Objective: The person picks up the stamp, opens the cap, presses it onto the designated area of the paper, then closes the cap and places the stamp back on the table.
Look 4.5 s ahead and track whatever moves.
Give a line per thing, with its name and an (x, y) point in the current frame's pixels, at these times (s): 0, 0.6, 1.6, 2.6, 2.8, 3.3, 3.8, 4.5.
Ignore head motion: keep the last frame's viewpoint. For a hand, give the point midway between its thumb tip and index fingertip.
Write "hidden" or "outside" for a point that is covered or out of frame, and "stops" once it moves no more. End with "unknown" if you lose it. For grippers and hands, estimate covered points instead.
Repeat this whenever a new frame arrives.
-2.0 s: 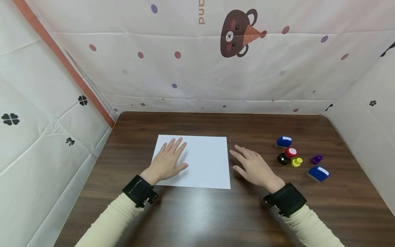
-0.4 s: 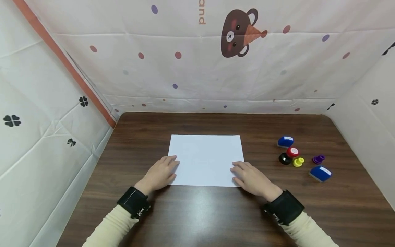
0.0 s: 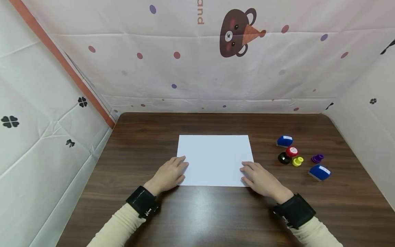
white sheet of paper: (215, 160) (226, 162) stops
red-handled round stamp: (290, 153) (290, 153) (290, 153) (290, 153) (290, 153) (284, 150) (258, 149) (233, 155)
black round stamp cap: (283, 159) (283, 159) (283, 159) (283, 159) (283, 159) (273, 156) (245, 150) (219, 155)
left hand: (187, 171) (197, 174) (195, 173) (198, 173) (198, 173) (202, 173) (210, 164) (217, 157)
right hand: (243, 176) (254, 180) (276, 162) (290, 153) (291, 153) (286, 151) (264, 150) (238, 155)

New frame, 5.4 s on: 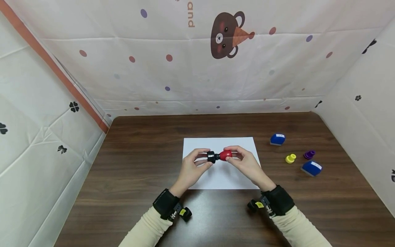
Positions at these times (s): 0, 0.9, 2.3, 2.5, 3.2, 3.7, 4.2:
red-handled round stamp: (222, 156) (219, 157) (228, 149) (245, 147) (224, 145) (207, 141) (196, 141)
black round stamp cap: (209, 157) (206, 159) (191, 157) (172, 156) (168, 159) stops
left hand: (212, 159) (208, 160) (193, 159) (175, 158) (171, 161) stops
right hand: (226, 155) (224, 157) (238, 149) (251, 147) (227, 144) (206, 141) (195, 141)

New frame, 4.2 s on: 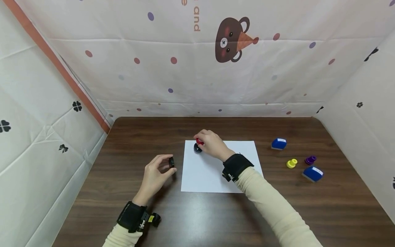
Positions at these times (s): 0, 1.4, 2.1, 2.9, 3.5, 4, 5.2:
red-handled round stamp: (199, 143) (193, 147) (192, 147) (192, 147) (193, 147) (196, 140) (204, 156)
black round stamp cap: (172, 163) (174, 162) (176, 162) (176, 162) (175, 162) (173, 161) (190, 157)
left hand: (174, 164) (177, 165) (179, 164) (179, 164) (178, 164) (177, 162) (192, 159)
right hand: (197, 143) (190, 145) (190, 146) (190, 146) (190, 145) (195, 138) (208, 153)

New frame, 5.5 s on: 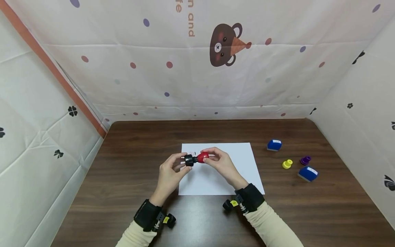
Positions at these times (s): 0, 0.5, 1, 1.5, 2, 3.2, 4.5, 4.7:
red-handled round stamp: (200, 158) (201, 161) (200, 161) (199, 158) (195, 163) (164, 142) stops
black round stamp cap: (186, 161) (188, 163) (188, 163) (186, 163) (188, 169) (168, 151) stops
left hand: (189, 163) (191, 164) (191, 165) (193, 164) (198, 164) (167, 141) (165, 146) (167, 152)
right hand: (204, 157) (204, 159) (203, 159) (201, 158) (193, 159) (234, 159) (304, 164) (308, 167)

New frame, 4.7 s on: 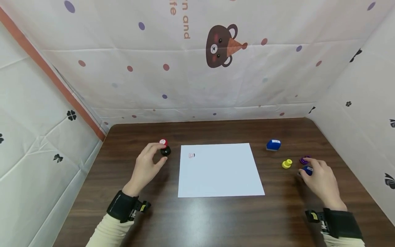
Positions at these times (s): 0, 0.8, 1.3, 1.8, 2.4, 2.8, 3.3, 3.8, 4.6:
blue rectangular stamp: (308, 170) (306, 171) (288, 157) (244, 149) (217, 156) (210, 159) (218, 156) (222, 154) (206, 149)
translucent gray stamp cap: hidden (301, 175) (283, 160) (237, 151) (210, 157) (202, 159) (191, 155) (183, 156) (181, 160)
left hand: (165, 154) (173, 164) (180, 165) (197, 161) (206, 158) (206, 158) (195, 157) (186, 157) (184, 162)
right hand: (308, 167) (312, 169) (292, 156) (250, 148) (223, 153) (216, 157) (223, 154) (227, 151) (207, 148)

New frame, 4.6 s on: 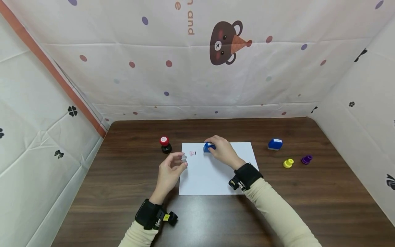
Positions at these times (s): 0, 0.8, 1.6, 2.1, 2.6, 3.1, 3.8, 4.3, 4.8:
blue rectangular stamp: (209, 148) (205, 148) (205, 149) (205, 149) (205, 149) (205, 149) (212, 143) (212, 152) (207, 159)
translucent gray stamp cap: (184, 158) (186, 161) (188, 161) (188, 161) (187, 161) (186, 161) (188, 160) (194, 159) (197, 159)
left hand: (186, 160) (188, 161) (190, 162) (190, 162) (189, 163) (188, 162) (190, 161) (196, 160) (199, 159)
right hand: (209, 146) (204, 147) (204, 147) (204, 148) (204, 148) (204, 147) (212, 142) (215, 149) (211, 155)

